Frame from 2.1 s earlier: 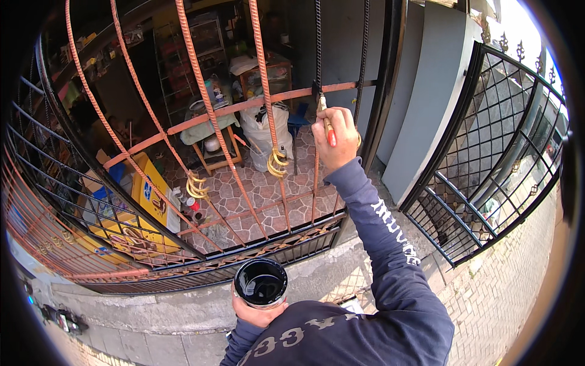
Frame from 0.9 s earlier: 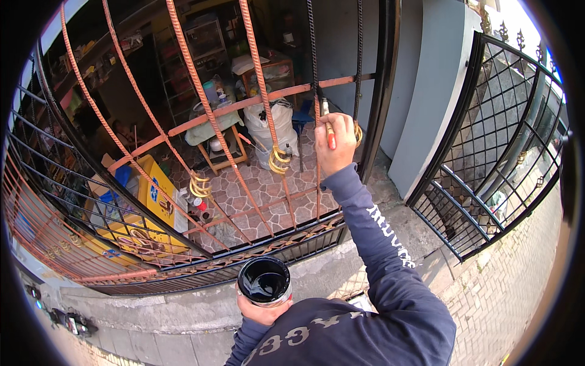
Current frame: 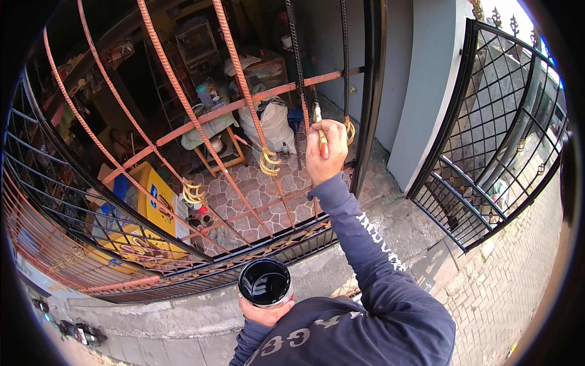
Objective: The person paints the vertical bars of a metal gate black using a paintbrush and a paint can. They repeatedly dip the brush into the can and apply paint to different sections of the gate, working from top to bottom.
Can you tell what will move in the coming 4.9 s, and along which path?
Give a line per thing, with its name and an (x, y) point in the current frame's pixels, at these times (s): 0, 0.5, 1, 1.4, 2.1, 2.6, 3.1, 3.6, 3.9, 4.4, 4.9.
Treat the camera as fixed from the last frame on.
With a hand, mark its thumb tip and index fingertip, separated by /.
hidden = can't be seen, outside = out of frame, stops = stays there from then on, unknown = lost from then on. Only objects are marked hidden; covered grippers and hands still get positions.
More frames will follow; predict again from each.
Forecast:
paintbrush with red-tipped wooden handle: (319, 124) (301, 127) (302, 126) (312, 123) (321, 125) (323, 122) (308, 133) (315, 124) (323, 121) (300, 140) (308, 135)

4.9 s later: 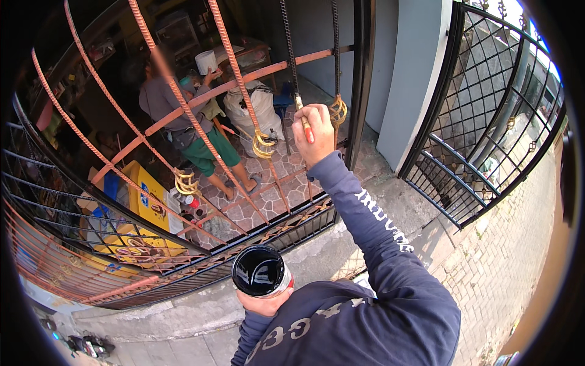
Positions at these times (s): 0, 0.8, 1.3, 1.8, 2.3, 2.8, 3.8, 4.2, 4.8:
paintbrush with red-tipped wooden handle: (302, 113) (315, 108) (302, 99) (303, 99) (301, 127) (282, 171) (237, 278) (229, 271) (224, 269)
open can of black paint: (261, 273) (248, 282) (235, 290) (231, 292) (235, 295) (240, 291) (234, 280) stops
left hand: (292, 290)/(258, 261) (277, 299)/(249, 271) (262, 307)/(232, 280) (259, 309)/(225, 283) (261, 312)/(232, 285) (264, 310)/(243, 280) (250, 288)/(205, 263) (241, 288)/(201, 267) (239, 289)/(201, 269)
right hand: (301, 117)/(304, 110) (315, 113)/(317, 109) (298, 106)/(300, 102) (288, 108)/(291, 103) (299, 139)/(301, 135) (401, 336)/(406, 336) (240, 284)/(235, 274) (231, 280)/(226, 273) (224, 274)/(223, 264)

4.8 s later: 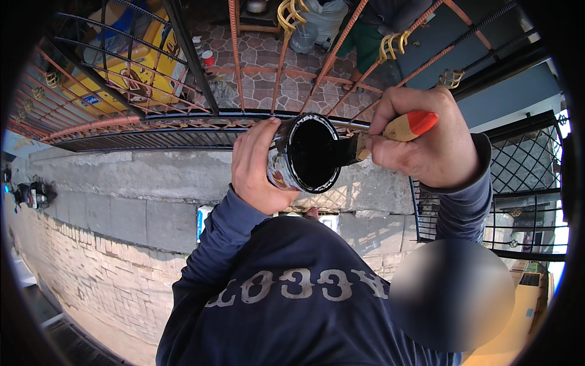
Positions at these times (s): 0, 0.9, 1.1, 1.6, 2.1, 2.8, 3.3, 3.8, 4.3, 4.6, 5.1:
paintbrush with red-tipped wooden handle: (379, 139) (382, 149) (370, 155) (375, 182) (385, 178) (386, 185) (392, 159) (414, 158) (432, 101) (391, 133) (415, 145)
open can of black paint: (303, 154) (301, 156) (301, 155) (301, 158) (304, 159) (306, 165) (305, 157) (304, 159) (263, 182) (265, 182) (319, 194)
left hand: (297, 172)/(276, 118) (295, 174)/(273, 120) (295, 175)/(273, 121) (298, 178)/(275, 125) (298, 179)/(279, 124) (298, 182)/(281, 130) (299, 176)/(280, 125) (309, 188)/(288, 131) (281, 219)/(263, 163) (286, 212)/(263, 161) (335, 226)/(322, 177)
right hand: (374, 146)/(378, 131) (381, 165)/(377, 151) (380, 171)/(376, 160) (389, 201)/(378, 197) (402, 193)/(386, 195) (392, 199)/(386, 200) (380, 163)/(391, 153) (426, 169)/(425, 160) (428, 107)/(431, 102) (391, 138)/(392, 133) (416, 152)/(418, 147)

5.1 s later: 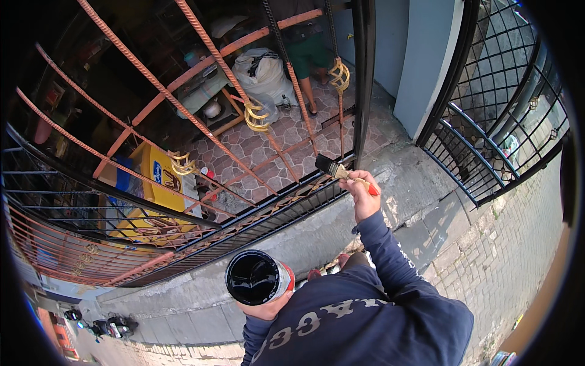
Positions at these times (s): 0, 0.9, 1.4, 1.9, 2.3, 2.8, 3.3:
paintbrush with red-tipped wooden handle: (346, 175) (310, 173) (320, 90) (316, 95) (311, 92) (313, 98) (326, 104)
open can of black paint: (258, 278) (265, 293) (267, 286) (268, 281) (270, 278) (274, 279) (281, 281)
left hand: (288, 293)/(255, 265) (298, 298)/(249, 280) (302, 294)/(257, 273) (303, 287)/(259, 266) (303, 285)/(259, 264) (307, 285)/(263, 264) (312, 288)/(272, 269)
right hand: (350, 181)/(350, 173) (312, 179)/(311, 173) (315, 93)/(316, 86) (311, 99)/(309, 90) (313, 97)/(309, 90) (313, 107)/(311, 98) (323, 111)/(322, 104)

